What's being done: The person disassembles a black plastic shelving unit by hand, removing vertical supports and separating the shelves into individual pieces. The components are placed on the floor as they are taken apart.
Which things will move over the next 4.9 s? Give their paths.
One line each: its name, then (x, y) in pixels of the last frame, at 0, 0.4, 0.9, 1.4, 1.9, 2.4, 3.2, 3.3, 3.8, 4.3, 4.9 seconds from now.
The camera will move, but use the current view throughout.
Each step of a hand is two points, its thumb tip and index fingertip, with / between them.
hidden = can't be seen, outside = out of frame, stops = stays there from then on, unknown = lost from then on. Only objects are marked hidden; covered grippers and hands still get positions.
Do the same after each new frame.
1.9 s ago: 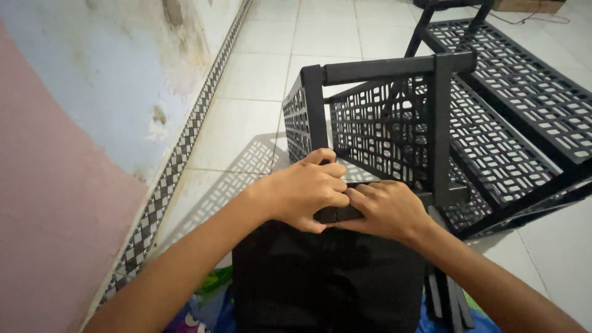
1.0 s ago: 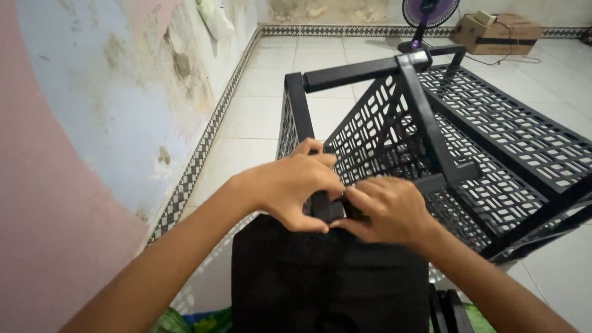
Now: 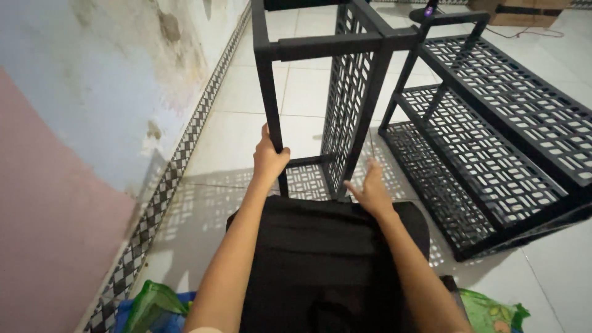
black perforated shelf panel: (270, 106) (275, 109) (295, 91) (295, 95) (299, 98) (298, 121) (306, 117) (309, 126) (313, 190) (315, 195) (318, 194)
black perforated shelf panel with feet: (352, 106) (349, 104) (365, 88) (355, 92) (350, 103) (348, 125) (371, 128) (374, 135) (399, 183) stops
black plastic support post: (328, 46) (330, 39) (323, 23) (316, 7) (323, 22) (315, 63) (322, 63) (327, 76) (309, 108) (307, 108) (313, 106)
black plastic support post: (303, 3) hidden hidden hidden (318, 61) (314, 101) (330, 113) (333, 125) hidden hidden hidden
black plastic support post: hidden hidden hidden (327, 184) (328, 170) (330, 171) (355, 95) (363, 87) (393, 145) (393, 155) (392, 153)
black plastic support post: (304, 162) (303, 157) (322, 165) (322, 167) (325, 182) (331, 180) (346, 175) (351, 181) (389, 267) stops
left hand: (286, 148)/(270, 118) (291, 186)/(277, 185) (305, 186)/(290, 169) (307, 191)/(295, 186) (302, 179)/(302, 162) (304, 177)/(303, 164) (297, 174)/(285, 157) (297, 163)/(282, 145) (347, 177)/(332, 157) (340, 193)/(331, 176) (336, 188)/(329, 175)
right hand: (346, 181)/(370, 156) (345, 180)/(349, 169) (358, 167)/(366, 161) (353, 171)/(365, 164) (358, 159)/(367, 153) (359, 156)/(368, 155) (332, 103)/(345, 100) (335, 97)/(353, 90) (349, 167)/(374, 149) (337, 181)/(357, 166) (331, 182)/(367, 167)

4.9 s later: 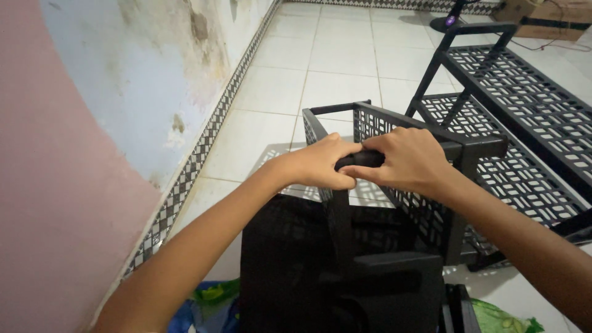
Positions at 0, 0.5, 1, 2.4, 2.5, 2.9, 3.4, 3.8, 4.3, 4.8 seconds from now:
black perforated shelf panel: (331, 190) (328, 172) (330, 156) (345, 156) (343, 153) (322, 148) (278, 152) (235, 169) (220, 175) (224, 190)
black perforated shelf panel with feet: (412, 180) (409, 162) (407, 165) (415, 172) (425, 166) (425, 160) (438, 156) (440, 162) (428, 161) (416, 155)
black plastic support post: (332, 108) (331, 109) (335, 109) (349, 113) (346, 108) (343, 111) (345, 111) (346, 107) (333, 106) (326, 104)
black plastic support post: hidden hidden hidden (354, 162) (348, 157) (341, 162) (342, 161) (341, 157) (333, 156) (326, 153)
black plastic support post: (402, 155) (408, 144) (403, 132) (408, 134) (424, 128) (424, 112) (471, 95) (484, 105) (456, 112) (438, 116)
black plastic support post: (398, 263) (391, 248) (390, 240) (389, 243) (405, 235) (401, 231) (432, 217) (436, 224) (424, 226) (409, 225)
left hand: (349, 185)/(343, 173) (346, 177)/(343, 145) (335, 255)/(342, 214) (320, 262)/(330, 221) (327, 255)/(319, 217) (329, 188)/(305, 200) (263, 170)/(253, 189) (200, 172)/(201, 191) (183, 200)/(189, 216) (231, 272)/(224, 256)
right hand: (344, 178)/(379, 168) (377, 216)/(386, 196) (347, 253)/(351, 229) (338, 252)/(353, 246) (346, 245)/(360, 237) (349, 239)/(365, 224) (382, 219)/(395, 205) (386, 222)/(401, 211) (374, 228)/(387, 214) (365, 228)/(378, 217)

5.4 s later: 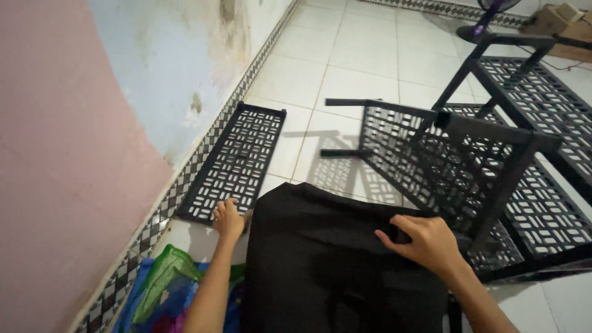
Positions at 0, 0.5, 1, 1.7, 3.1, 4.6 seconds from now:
black perforated shelf panel with feet: (444, 166) (391, 170) (323, 165) (339, 145) (355, 185) (363, 178)
black plastic support post: (345, 103) (313, 106) (239, 57) (363, 68) (388, 155) (383, 164)
black plastic support post: (339, 154) (274, 143) (160, 77) hidden (427, 118) (420, 128)
black plastic support post: (483, 129) (494, 120) (491, 142) hidden (343, 311) (348, 304)
black plastic support post: (430, 236) (447, 208) (498, 254) (429, 279) (380, 299) (386, 292)
left hand: (248, 214)/(234, 202) (268, 190)/(266, 182) (391, 267)/(381, 264) (357, 205)/(355, 219) (323, 295)/(336, 265) (326, 285)/(333, 258)
right hand: (380, 232)/(396, 224) (423, 194)/(427, 197) (539, 235)/(502, 237) (498, 258)/(473, 269) (347, 311)/(345, 274) (348, 303)/(335, 265)

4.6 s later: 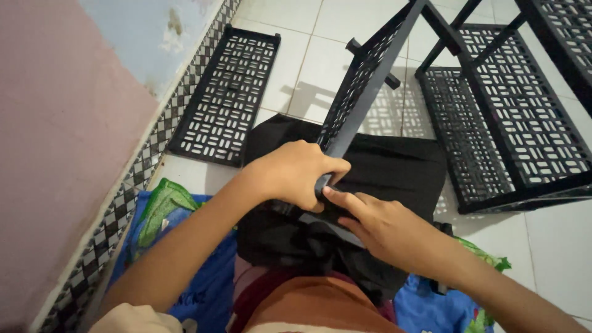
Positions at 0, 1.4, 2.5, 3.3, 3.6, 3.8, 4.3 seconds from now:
black perforated shelf panel with feet: (364, 97) (376, 98) (326, 111) (394, 26) (400, 28) (393, 28) (406, 30)
black plastic support post: (389, 80) (412, 80) (360, 102) hidden hidden hidden hidden
black plastic support post: (442, 28) (460, 22) (377, 30) (409, 69) (413, 74) (411, 65) (421, 72)
black plastic support post: (338, 229) (366, 226) (369, 209) (438, 149) (436, 152) (431, 154) (437, 162)
black plastic support post: (375, 215) (457, 263) (446, 246) stops
left hand: (316, 211)/(325, 185) (353, 171)/(350, 153) (361, 126)/(350, 48) (389, 158)/(402, 90) (392, 161)/(406, 87) (394, 168)/(402, 97) (390, 173)/(402, 107)
right hand: (337, 227)/(326, 192) (452, 256)/(475, 247) (331, 224)/(339, 200) (384, 158)/(403, 128) (388, 166)/(390, 125) (394, 176)/(387, 139) (393, 180)/(393, 133)

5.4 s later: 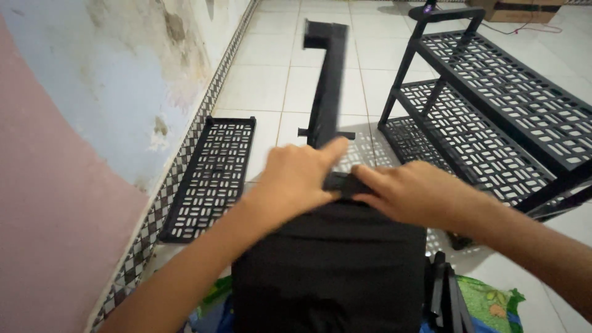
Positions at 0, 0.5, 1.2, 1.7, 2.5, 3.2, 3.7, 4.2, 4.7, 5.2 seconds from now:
black perforated shelf panel with feet: (327, 106) (304, 99) (312, 91) (309, 98) (302, 100) (306, 84) (312, 86) (329, 122) (332, 144) (330, 147)
black plastic support post: hidden (340, 183) hidden hidden (330, 177) (322, 146) (338, 153) (314, 207) (316, 228) (323, 237)
black plastic support post: (344, 135) (340, 134) (332, 159) (327, 151) (324, 155) (318, 166) (334, 199) (336, 242) (351, 258) (339, 254)
black plastic support post: (379, 190) (468, 260) hidden hidden hidden hidden hidden hidden hidden hidden
left hand: (335, 188)/(332, 145) (306, 136)/(301, 98) (324, 50)/(311, 16) (326, 180)/(292, 160) (312, 172)/(299, 162) (307, 131)/(299, 130) (321, 125)/(301, 123) (323, 171)/(307, 168) (328, 182)/(312, 179) (332, 185)/(315, 183)
right hand: (358, 203)/(363, 180) (446, 244)/(456, 237) (433, 217)/(439, 212) (331, 176)/(333, 168) (329, 189)/(331, 189) (327, 176)/(329, 159) (360, 186)/(365, 161) (332, 231)/(350, 218) (337, 241)/(350, 229) (339, 250)/(354, 237)

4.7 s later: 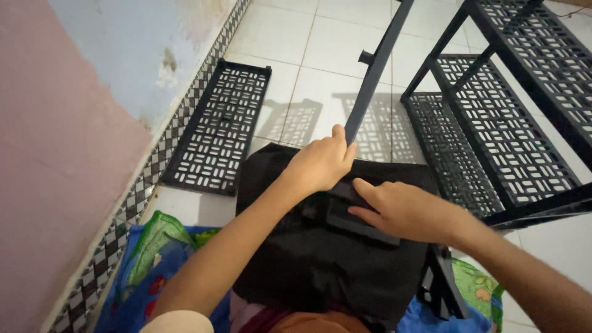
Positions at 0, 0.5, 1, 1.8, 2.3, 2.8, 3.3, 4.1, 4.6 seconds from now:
black perforated shelf panel with feet: (365, 102) (364, 105) (362, 105) (375, 110) (369, 117) (398, 121) (381, 129) (402, 56) (406, 68)
black plastic support post: (365, 199) (367, 210) (362, 209) (399, 212) (501, 208) (475, 277) (573, 296) stops
black plastic support post: (363, 229) (350, 223) (344, 220) (360, 226) (377, 235) (383, 240) (367, 244) (439, 126) (477, 94)
left hand: (354, 145)/(334, 139) (357, 149)/(337, 144) (354, 151)/(335, 147) (366, 154)/(345, 146) (359, 152)/(337, 147) (413, 130)/(382, 131) (401, 119)/(384, 105) (444, 13)/outside outside
right hand: (354, 210)/(369, 199) (352, 220)/(370, 209) (352, 223)/(369, 212) (364, 225)/(378, 209) (492, 239)/(506, 232) (461, 245)/(464, 241) (339, 237)/(348, 217) (397, 137)/(409, 119) (411, 77)/(439, 90)

